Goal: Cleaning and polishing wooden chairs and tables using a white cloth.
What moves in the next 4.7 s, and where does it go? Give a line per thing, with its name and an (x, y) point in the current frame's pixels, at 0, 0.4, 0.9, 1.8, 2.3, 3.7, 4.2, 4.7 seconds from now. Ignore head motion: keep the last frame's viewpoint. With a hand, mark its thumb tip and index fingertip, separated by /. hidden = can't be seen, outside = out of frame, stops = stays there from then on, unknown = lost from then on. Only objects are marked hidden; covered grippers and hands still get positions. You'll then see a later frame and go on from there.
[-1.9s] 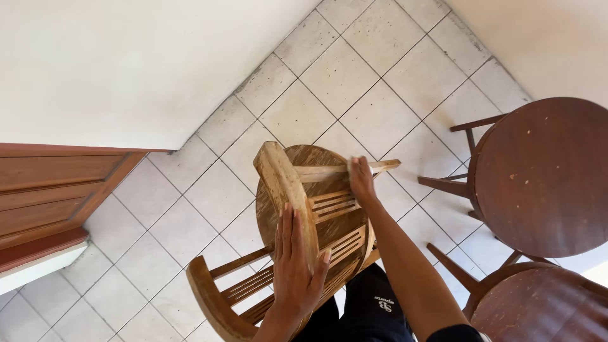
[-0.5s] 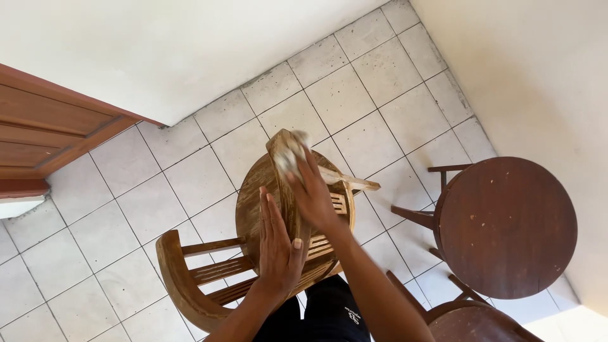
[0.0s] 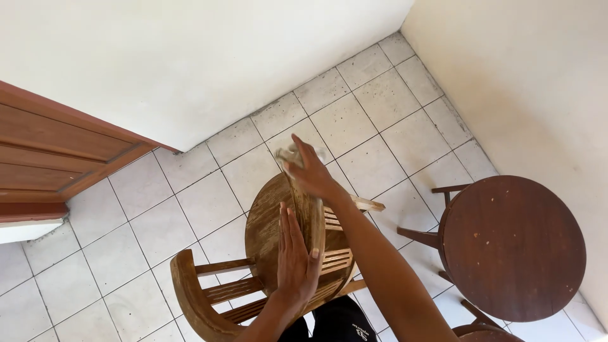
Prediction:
worn light wooden chair with curved back: (287, 237) (287, 237) (287, 237) (287, 237) (300, 236) (336, 198) (344, 176) (346, 146)
white cloth: (293, 156) (333, 243) (351, 215) outside outside (390, 277) (436, 209) (446, 129)
left hand: (315, 249)/(289, 209) (313, 248)/(293, 208) (315, 241)/(296, 206) (371, 250)/(367, 224) (357, 260)/(351, 228) (307, 119)/(295, 128) (315, 100)/(300, 110) (320, 90)/(305, 66)
right hand: (286, 162)/(294, 133) (328, 269)/(331, 245) (353, 223)/(353, 216) (360, 325)/(357, 304) (292, 339)/(310, 325) (369, 268)/(397, 282) (413, 206)/(445, 212) (428, 136)/(454, 129)

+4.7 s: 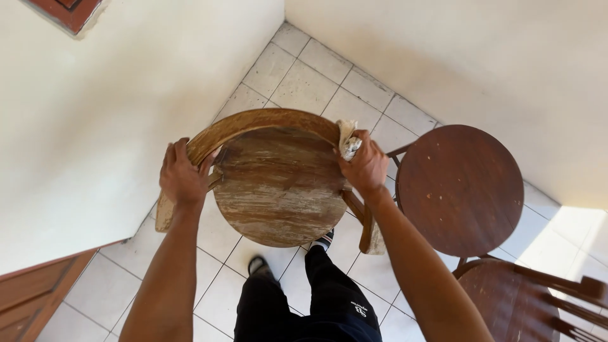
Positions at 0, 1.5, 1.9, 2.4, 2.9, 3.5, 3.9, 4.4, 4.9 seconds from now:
worn light wooden chair with curved back: (277, 173) (289, 136) stops
white cloth: (348, 140) (344, 59) (337, 61) (269, 193) (250, 183) (248, 177) (227, 169) (277, 171) (273, 177)
left hand: (213, 156)/(185, 142) (232, 76)/(208, 69) (227, 73)/(201, 56) (257, 182)/(260, 189) (223, 165)/(218, 149) (230, 169)/(235, 176) (250, 187)/(250, 178) (248, 173)/(245, 162) (265, 192)/(259, 188)
right hand: (335, 152)/(355, 137) (332, 72)/(346, 56) (325, 80)/(339, 66) (276, 182)/(282, 186) (272, 169)/(267, 170) (269, 161)/(269, 165) (250, 188)/(247, 151) (306, 171)/(296, 159) (300, 190)/(299, 180)

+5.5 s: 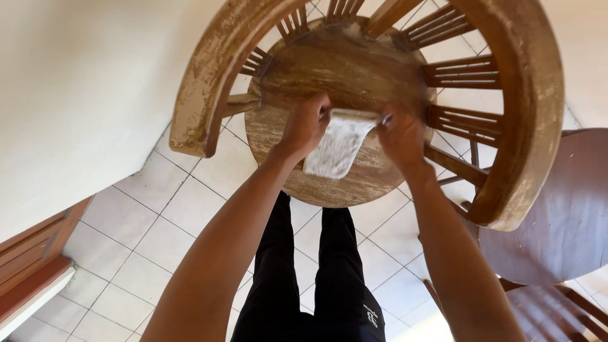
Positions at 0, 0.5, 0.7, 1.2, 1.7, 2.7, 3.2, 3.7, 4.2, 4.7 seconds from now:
white cloth: (339, 143) (340, 129) (335, 127) (354, 118) (300, 135) (300, 80) (312, 75) (378, 113) (342, 165) (337, 151)
left hand: (329, 113)/(330, 114) (307, 149)/(312, 137) (307, 165)/(303, 150) (290, 162)/(277, 143) (281, 167)/(259, 150) (292, 155)/(265, 129) (308, 171)/(281, 115) (313, 169)/(283, 115) (312, 170)/(283, 117) (309, 176)/(282, 117)
right hand: (385, 122)/(382, 119) (357, 159)/(355, 149) (323, 130)/(338, 103) (348, 116)/(357, 96) (323, 128)/(318, 104) (337, 89)/(338, 59) (301, 106)/(289, 76) (352, 122)/(369, 101) (335, 171)/(349, 154) (315, 172)/(320, 148)

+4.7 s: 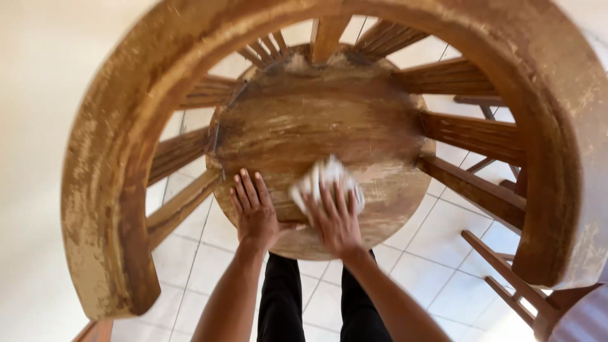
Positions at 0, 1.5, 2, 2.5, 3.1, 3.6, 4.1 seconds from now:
white cloth: (327, 188) (408, 175) (395, 206) (350, 205) (281, 239) (306, 235) (246, 203)
left hand: (304, 228)/(253, 174) (404, 224)/(400, 180) (285, 266)/(279, 226) (298, 291)/(278, 251) (270, 296)/(249, 255) (265, 288)/(251, 246) (262, 277)/(244, 238)
right hand: (310, 218)/(306, 192) (376, 198)/(399, 177) (378, 210)/(394, 194) (337, 214)/(345, 197) (273, 260)/(258, 243) (302, 254)/(287, 239) (264, 217)/(222, 209)

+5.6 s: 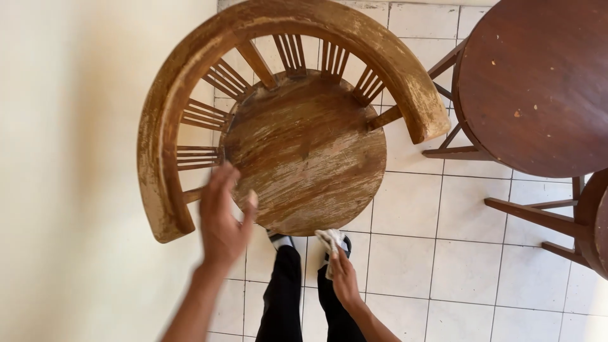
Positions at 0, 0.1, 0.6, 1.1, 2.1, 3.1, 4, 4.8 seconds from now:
white cloth: (331, 247) (329, 245) (186, 157) (183, 137) (194, 77) (257, 61) (272, 78) (289, 53)
left hand: (252, 193)/(235, 171) (211, 148)/(190, 123) (184, 99)/(191, 64) (161, 73)/(176, 46) (168, 70)/(175, 41) (188, 76)/(181, 41) (180, 82)/(178, 47) (293, 12)/outside
right hand: (334, 255)/(333, 245) (332, 250)/(329, 241) (181, 172)/(180, 159) (172, 155)/(174, 141) (185, 89)/(193, 70) (255, 73)/(272, 66) (275, 83)/(273, 86) (283, 52)/(297, 53)

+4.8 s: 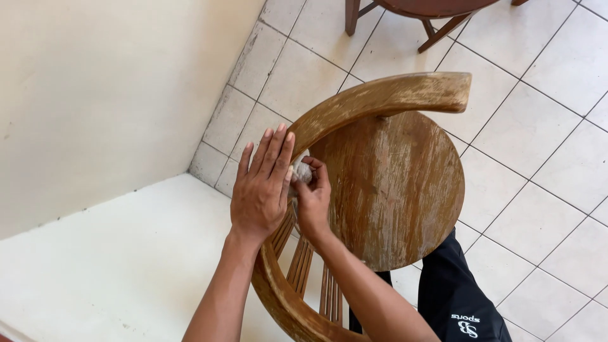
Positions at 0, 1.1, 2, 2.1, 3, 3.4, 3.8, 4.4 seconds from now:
white cloth: (301, 170) (348, 132) (378, 165) (383, 179) (421, 209) (403, 192) (413, 224) (413, 224)
left hand: (289, 169)/(291, 134) (301, 174)/(291, 136) (304, 172)/(297, 137) (304, 170)/(300, 136) (421, 325)/(404, 311) outside outside/(383, 341) outside/(382, 338)
right hand: (298, 175)/(303, 161) (357, 117)/(368, 116) (389, 163)/(394, 155) (395, 180)/(398, 172) (427, 207)/(431, 191) (421, 181)/(405, 167) (431, 175)/(421, 169) (398, 120)/(395, 80)

